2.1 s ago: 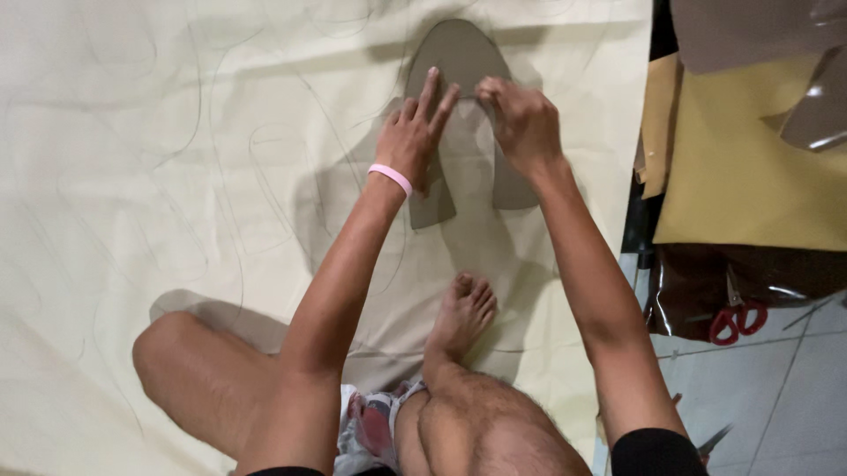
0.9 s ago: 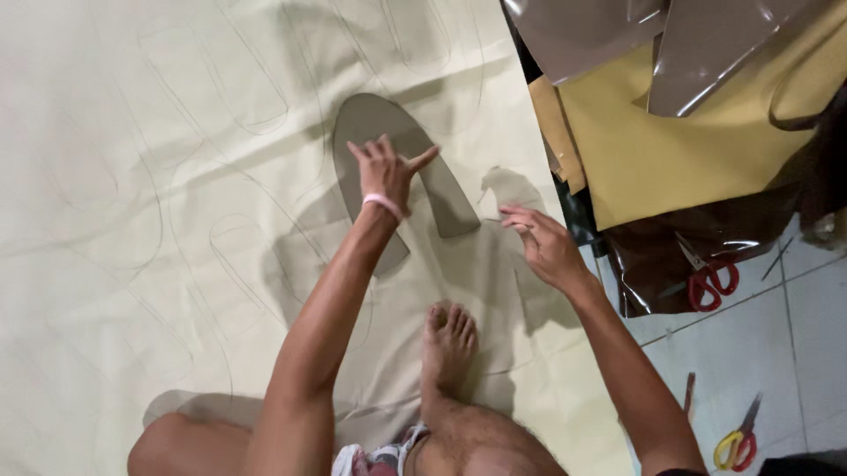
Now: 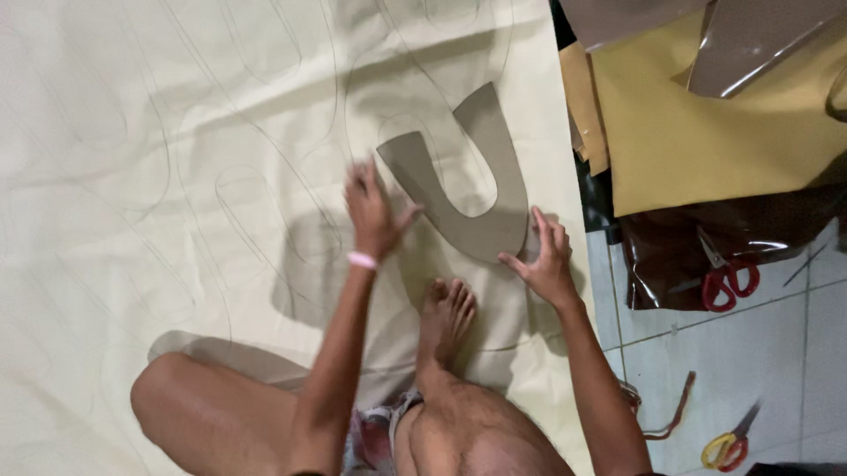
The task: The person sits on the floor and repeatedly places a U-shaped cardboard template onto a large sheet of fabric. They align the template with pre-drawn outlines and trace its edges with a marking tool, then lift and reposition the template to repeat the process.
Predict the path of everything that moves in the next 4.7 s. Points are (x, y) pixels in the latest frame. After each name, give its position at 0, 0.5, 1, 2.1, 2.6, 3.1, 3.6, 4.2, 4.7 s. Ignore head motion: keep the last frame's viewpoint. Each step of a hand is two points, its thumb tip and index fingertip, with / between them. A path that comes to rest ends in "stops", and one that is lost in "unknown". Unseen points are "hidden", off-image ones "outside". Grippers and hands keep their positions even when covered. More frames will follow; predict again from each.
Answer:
U-shaped cardboard template: (480, 231) (479, 244) (480, 243) (476, 239) (476, 238) (476, 238) (482, 240) (500, 250) (483, 240)
small marking tool: hidden hidden hidden (524, 249) (521, 251) (520, 249) (521, 249) (458, 192) (393, 134)
left hand: (424, 207)/(368, 154) (414, 210)/(399, 141) (416, 210)/(397, 142) (415, 202)/(396, 140) (414, 201)/(394, 139) (416, 214)/(419, 165) (436, 186)/(479, 146) (442, 208)/(472, 169) (446, 187)/(441, 166)
right hand: (499, 260)/(535, 207) (489, 282)/(528, 224) (491, 282)/(527, 222) (488, 280)/(524, 221) (487, 279)/(522, 220) (487, 274)/(522, 219) (492, 275)/(525, 220) (428, 221)/(422, 230) (399, 133)/(397, 131)

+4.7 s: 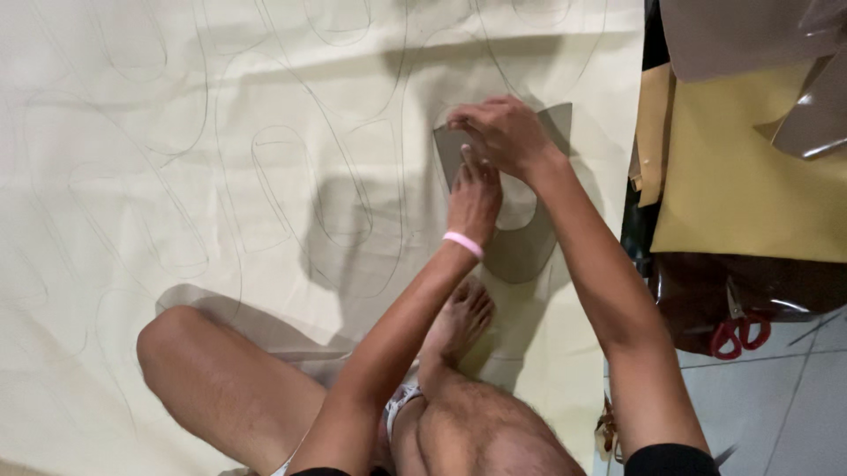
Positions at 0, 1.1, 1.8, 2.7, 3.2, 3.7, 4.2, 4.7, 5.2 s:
U-shaped cardboard template: (513, 247) (523, 248) (525, 250) (517, 247) (300, 126) (267, 282) (291, 282) (289, 312) (287, 317)
small marking tool: (450, 124) (530, 115) (563, 188) (544, 267) hidden hidden hidden hidden hidden
left hand: (485, 186)/(484, 163) (470, 191)/(538, 151) (476, 188)/(536, 148) (484, 177)/(537, 148) (351, 197)/(313, 190) (348, 308)/(303, 301) (380, 326)/(328, 310) (301, 363)/(253, 368) (222, 365)/(196, 348)
right hand: (457, 124)/(454, 121) (552, 114)/(541, 116) (577, 196)/(568, 188) (547, 269)/(542, 267) (580, 315)/(578, 317) (446, 288)/(483, 273) (419, 356)/(465, 332) (577, 465)/(573, 391) (552, 453)/(566, 447)

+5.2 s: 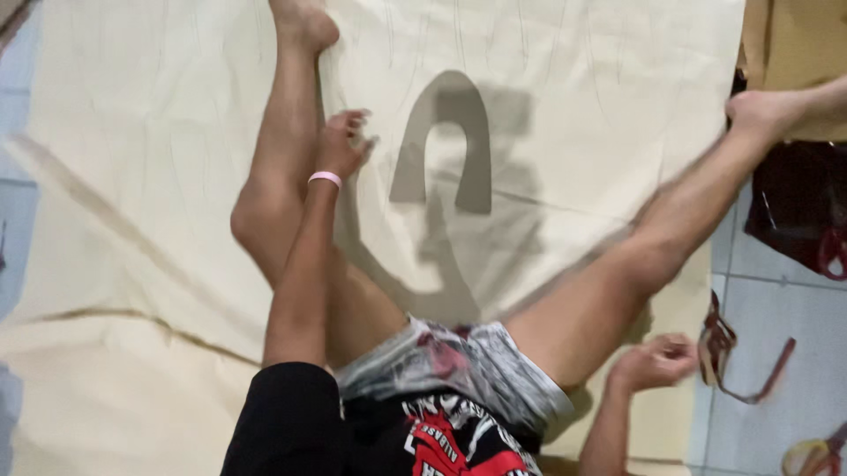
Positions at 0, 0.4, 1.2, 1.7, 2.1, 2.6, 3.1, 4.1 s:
U-shaped cardboard template: (449, 106) (450, 92) (444, 94) (441, 92) (444, 93) (439, 93) (436, 91) (440, 96)
small marking tool: hidden hidden hidden hidden hidden (522, 153) (380, 176) (487, 180)
left hand: (372, 144)/(361, 117) (392, 167)/(406, 102) (389, 175)/(404, 108) (387, 174)/(403, 106) (421, 134)/(474, 114) (405, 165)/(471, 121) (451, 152)/(472, 115) (420, 150)/(471, 126)
right hand: (661, 331)/(674, 337) (465, 213)/(500, 173) (467, 211)/(491, 168) (466, 210)/(488, 170) (466, 210)/(488, 169) (513, 161)/(523, 160) (388, 174)/(382, 177) (493, 176)/(491, 179)

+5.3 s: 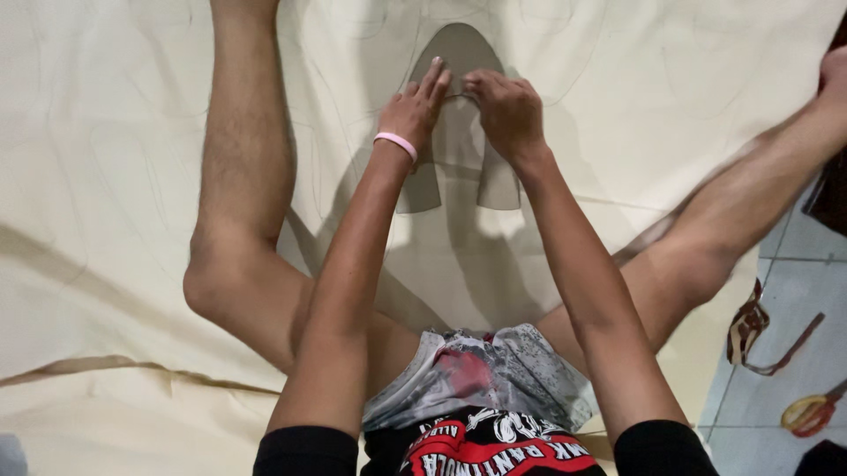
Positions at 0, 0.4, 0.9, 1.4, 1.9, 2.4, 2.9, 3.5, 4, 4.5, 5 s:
U-shaped cardboard template: (458, 73) (460, 74) (457, 72) (490, 254) (498, 243) stops
small marking tool: (463, 83) (485, 211) (572, 219) (584, 212) hidden hidden hidden hidden hidden hidden hidden
left hand: (422, 122)/(450, 62) (433, 123)/(493, 102) (471, 126)/(527, 94) (480, 207)/(432, 179) (469, 268)/(441, 186) (453, 242)/(441, 154) (455, 239)/(440, 152) (444, 211)/(441, 113) (448, 213)/(453, 127) (450, 231)/(446, 129) (461, 218)/(478, 177)
right hand: (470, 88)/(472, 84) (497, 221)/(487, 217) (590, 225)/(579, 220) (572, 223)/(584, 209) (495, 288)/(549, 224) (494, 285)/(550, 224) (494, 282)/(547, 221) (496, 284)/(549, 222) (496, 284)/(549, 223) (497, 283)/(547, 221) (527, 181)/(516, 175)

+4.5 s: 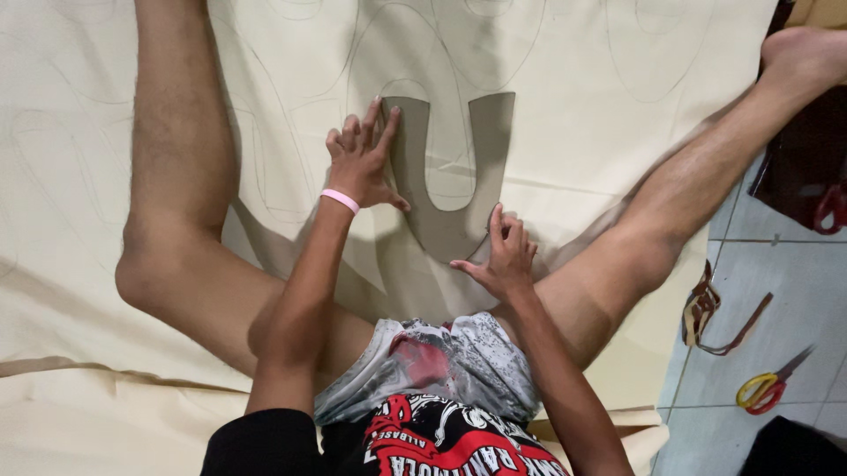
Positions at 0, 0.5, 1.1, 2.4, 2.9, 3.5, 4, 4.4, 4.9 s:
U-shaped cardboard template: (450, 227) (457, 225) (455, 224) (462, 231) (460, 231) (456, 227) (455, 227) (414, 88) (588, 89)
small marking tool: hidden hidden hidden (479, 95) (526, 91) (426, 257) (508, 210) (640, 147) (632, 200)
left hand: (402, 217)/(392, 111) (416, 204)/(431, 162) (412, 203)/(432, 157) (426, 184)/(488, 142) (441, 175)/(487, 139) (433, 223)/(485, 146) (425, 235)/(469, 175) (470, 159)/(427, 147) (514, 163)/(510, 99)
right hand: (452, 269)/(500, 205) (475, 164)/(464, 158) (402, 109)/(393, 114) (492, 96)/(487, 93) (543, 93)/(532, 93) (443, 268)/(433, 262) (527, 216)/(510, 213) (677, 127)/(656, 136) (585, 224)/(640, 185)

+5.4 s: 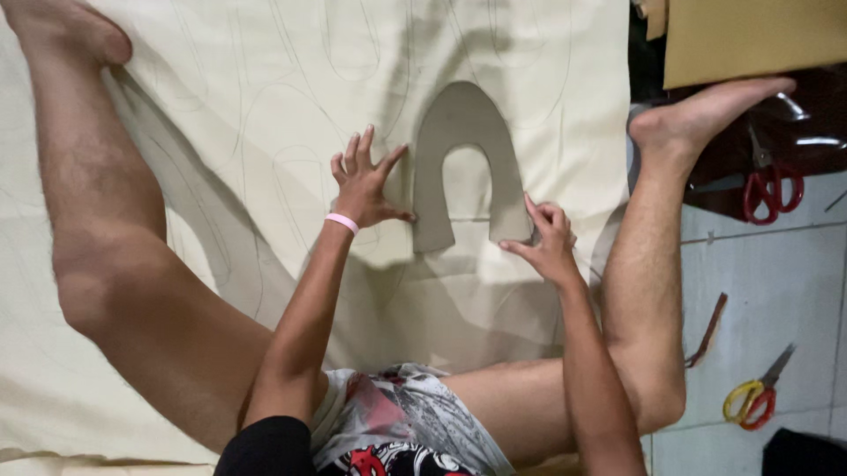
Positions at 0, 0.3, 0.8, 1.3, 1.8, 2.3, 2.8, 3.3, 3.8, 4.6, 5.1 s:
U-shaped cardboard template: (464, 126) (448, 122) (391, 145) (391, 145) (391, 145) (415, 133) (518, 63) (482, 67) (353, 135) (429, 142) (430, 139)
small marking tool: (577, 210) (597, 205) hidden hidden hidden hidden hidden hidden hidden hidden hidden
large cream fabric sheet: (265, 198) (265, 198) (280, 197) (273, 189) (289, 144) (279, 183) (293, 192) (278, 188) (259, 196) (272, 203) (276, 211)
bundle of brown leather strips: (705, 337) (705, 337) (705, 337) (547, 253) (648, 147) outside outside stops
left hand: (412, 225)/(403, 147) (419, 209)/(390, 142) (493, 278)/(491, 244) (471, 280)/(470, 257) (465, 281)/(463, 259) (523, 236)/(519, 206) (523, 172)/(485, 146) (557, 128)/(494, 61) (317, 197)/(331, 189) (397, 196)/(379, 176) (399, 199)/(381, 179)
right hand: (499, 247)/(522, 194) (562, 197)/(608, 181) (558, 231)/(560, 235) (517, 261)/(531, 222) (824, 243)/(839, 232) (792, 282)/(804, 273) (577, 163)/(607, 150) (465, 246)/(466, 215) (497, 96)/(489, 104) (594, 190)/(625, 186) (719, 157)/(811, 102)

